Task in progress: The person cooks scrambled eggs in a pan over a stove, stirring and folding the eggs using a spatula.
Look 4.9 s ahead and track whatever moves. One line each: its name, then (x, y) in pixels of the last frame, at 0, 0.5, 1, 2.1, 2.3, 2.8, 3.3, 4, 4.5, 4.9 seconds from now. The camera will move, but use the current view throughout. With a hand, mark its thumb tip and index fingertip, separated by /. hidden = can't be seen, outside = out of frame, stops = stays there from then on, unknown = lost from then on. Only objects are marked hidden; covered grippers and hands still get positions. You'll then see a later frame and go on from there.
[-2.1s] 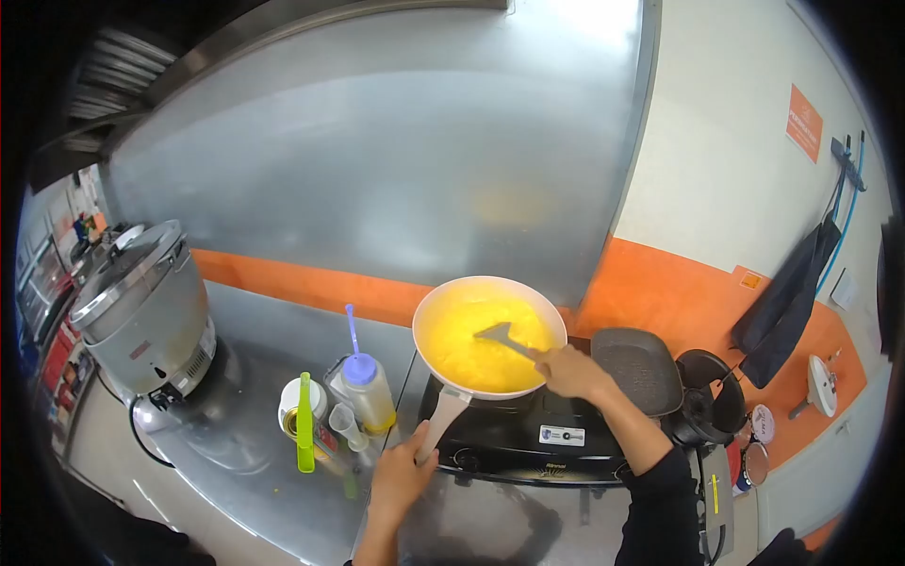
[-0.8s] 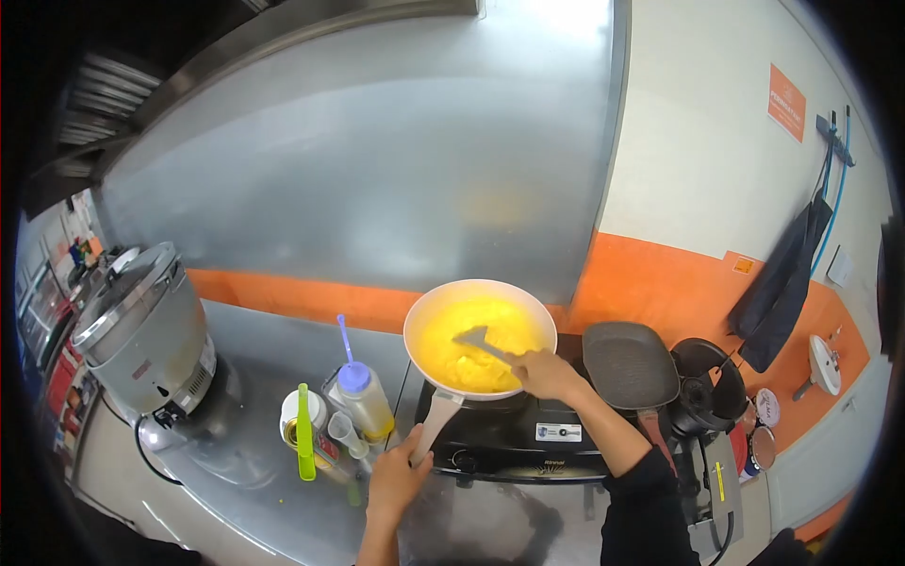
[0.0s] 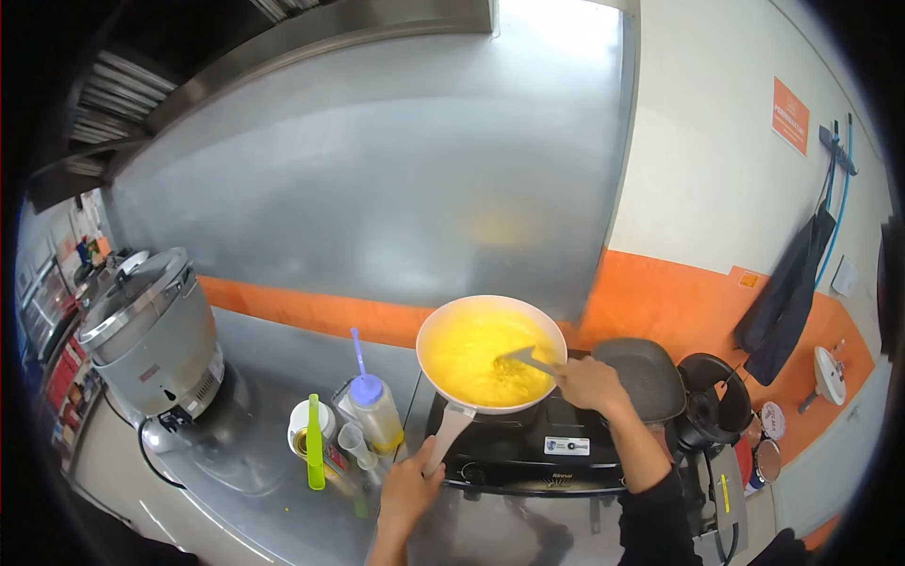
gray slotted spatula: (536, 362) (539, 376) (538, 379) (555, 371) (542, 380) (507, 325) (542, 369) (549, 337) (505, 318) (498, 335)
right hand: (558, 379)/(550, 364) (574, 386)/(561, 374) (562, 390)/(552, 381) (594, 343)/(583, 350) (578, 364)/(579, 372) (536, 317)/(530, 317) (576, 367)/(577, 366) (588, 354)/(576, 343) (556, 322)/(538, 313) (550, 316)/(534, 314)

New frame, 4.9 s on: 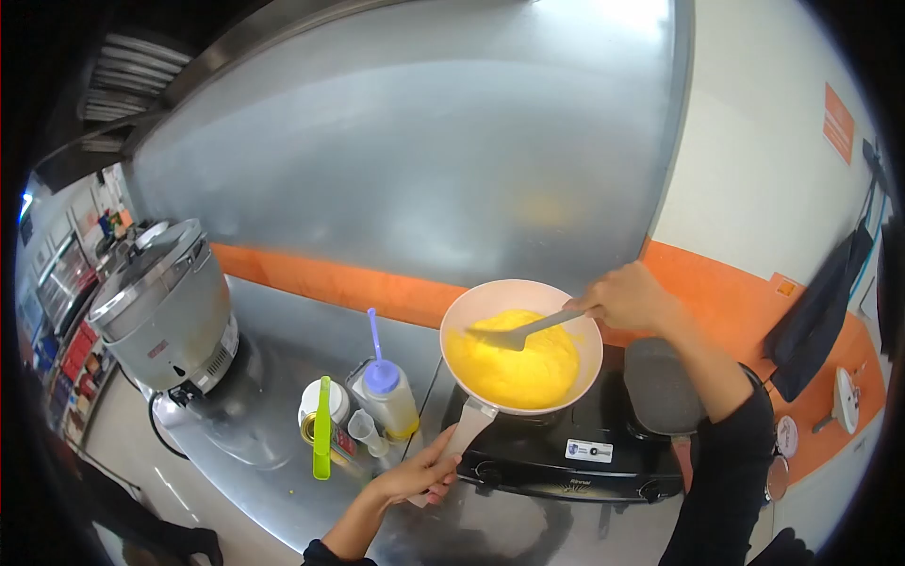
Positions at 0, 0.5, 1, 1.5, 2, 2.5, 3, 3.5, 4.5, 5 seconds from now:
gray slotted spatula: (530, 328) (543, 391) (547, 334) (552, 381) (593, 372) (547, 339) (585, 380) (568, 329) (578, 368) (542, 343)
left hand: (460, 464)/(459, 431) (460, 459)/(458, 427) (457, 457)/(455, 426) (456, 459)/(458, 428) (456, 458)/(458, 430) (458, 459)/(458, 428) (455, 458)/(457, 431) (458, 457)/(450, 454) (479, 471)/(470, 465) (477, 469)/(470, 462)
right hand: (590, 312)/(572, 307) (599, 378)/(607, 391) (585, 355)/(580, 354) (595, 390)/(583, 382) (648, 362)/(636, 357) (580, 346)/(575, 342) (630, 379)/(626, 376) (609, 333)/(599, 324) (641, 362)/(631, 356) (579, 349)/(578, 344)

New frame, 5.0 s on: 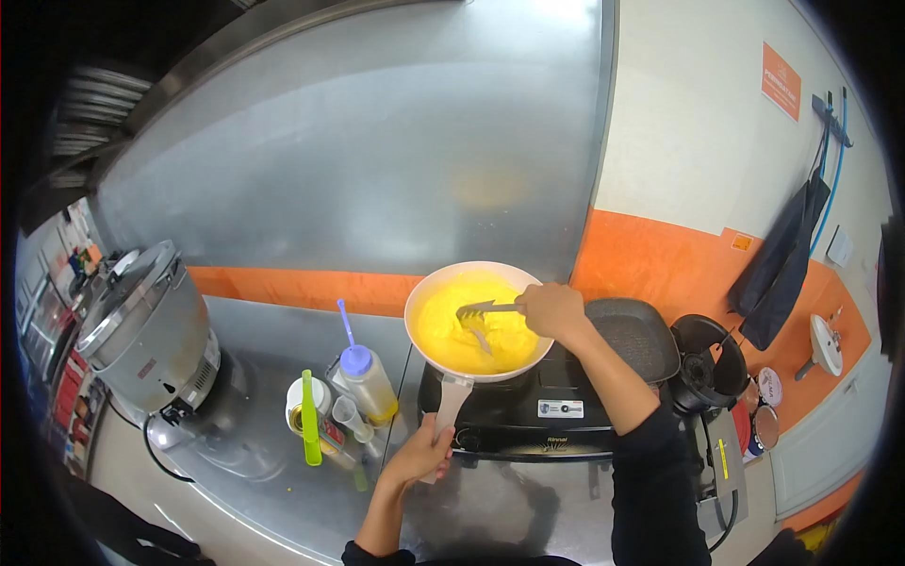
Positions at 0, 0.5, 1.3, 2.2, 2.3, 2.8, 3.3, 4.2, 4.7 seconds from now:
gray slotted spatula: (495, 308) (538, 345) (545, 342) (506, 343) (482, 332) (522, 319) (467, 313) (511, 297) (545, 338)
right hand: (529, 309)/(528, 306) (575, 330)/(575, 325) (579, 324)/(578, 323) (548, 338)/(543, 332) (517, 333)/(516, 329) (557, 310)/(554, 314) (497, 323)/(496, 317) (542, 292)/(539, 290) (575, 320)/(584, 323)

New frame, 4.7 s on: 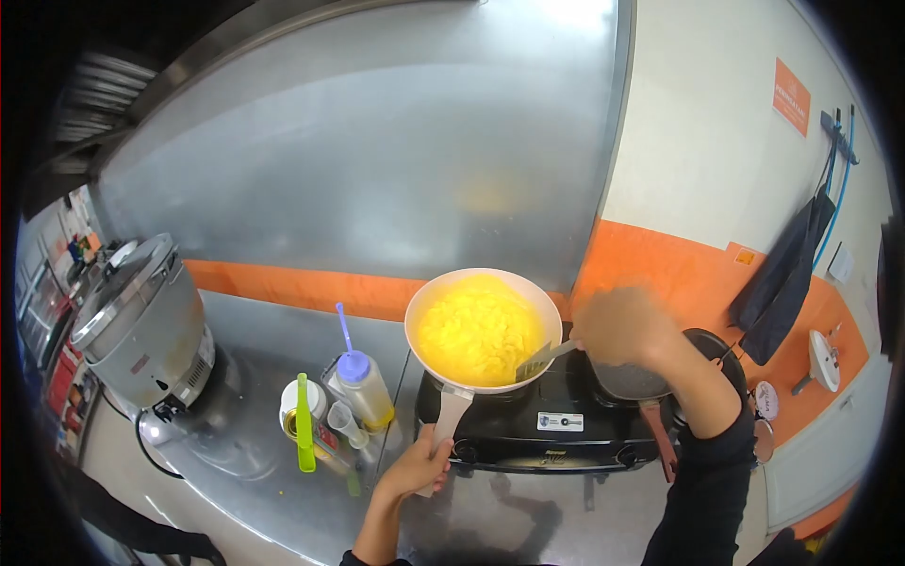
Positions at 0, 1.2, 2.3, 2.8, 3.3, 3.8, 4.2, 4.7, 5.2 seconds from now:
gray slotted spatula: (552, 354) (511, 359) (468, 319) (558, 326) (485, 293) (541, 328) (482, 337) (549, 364) (543, 341)
right hand: (584, 337)/(592, 340) (554, 357)/(541, 353) (481, 348)/(481, 345) (599, 344)/(585, 326) (548, 293)/(528, 279) (615, 312)/(593, 306) (541, 357)/(526, 347) (597, 352)/(584, 348) (595, 330)/(589, 330)

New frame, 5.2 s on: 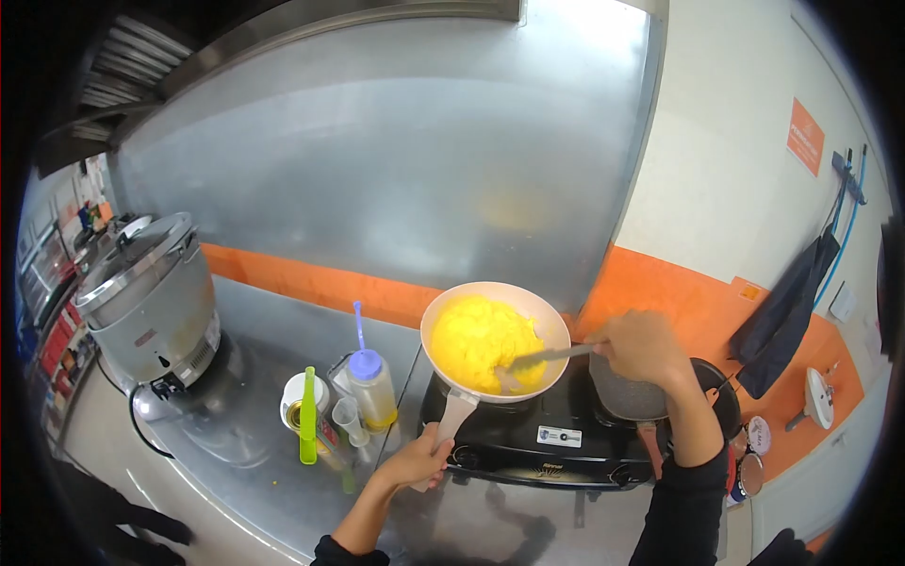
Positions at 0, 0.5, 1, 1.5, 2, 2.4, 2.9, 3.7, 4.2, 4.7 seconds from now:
gray slotted spatula: (556, 354) (532, 321) (517, 365) (552, 346) (545, 329) (530, 316) (492, 344) (481, 335) (475, 377) (510, 323)
right hand: (605, 346)/(599, 346) (568, 328)/(563, 323) (564, 365)/(551, 357) (606, 335)/(593, 326) (578, 341)/(577, 340) (568, 309)/(561, 309) (545, 361)/(538, 352) (495, 367)/(503, 360) (515, 413)/(513, 400) (522, 344)/(524, 343)

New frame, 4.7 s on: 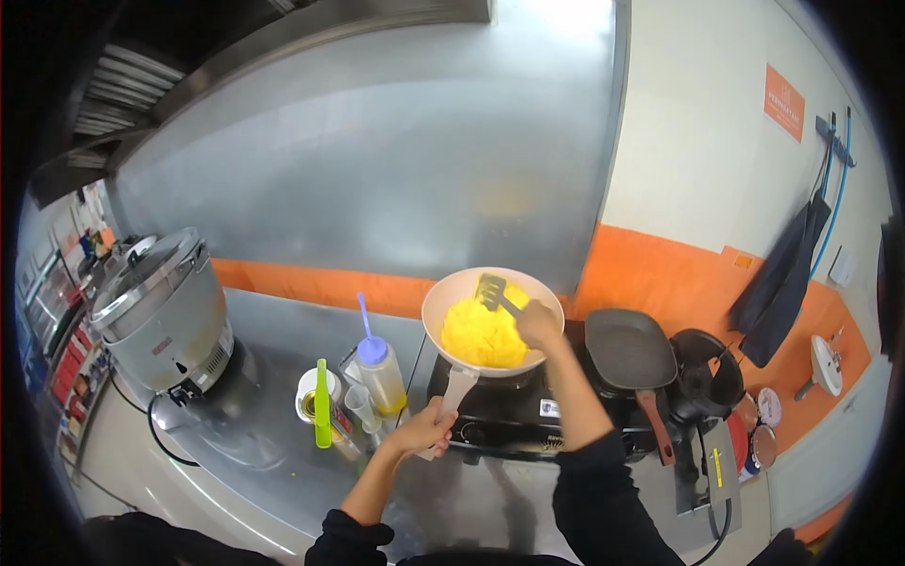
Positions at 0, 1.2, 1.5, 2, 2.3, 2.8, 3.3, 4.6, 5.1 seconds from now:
gray slotted spatula: (503, 301) (523, 298) (541, 345) (552, 329) (524, 309) (544, 345) (519, 306) (453, 335) (532, 309)
right hand: (516, 320)/(519, 319) (576, 304)/(556, 292) (582, 330)/(567, 331) (597, 319)/(590, 317) (558, 317)/(550, 312) (592, 326)/(579, 323) (561, 304)/(563, 310) (467, 372)/(467, 366) (556, 318)/(558, 320)

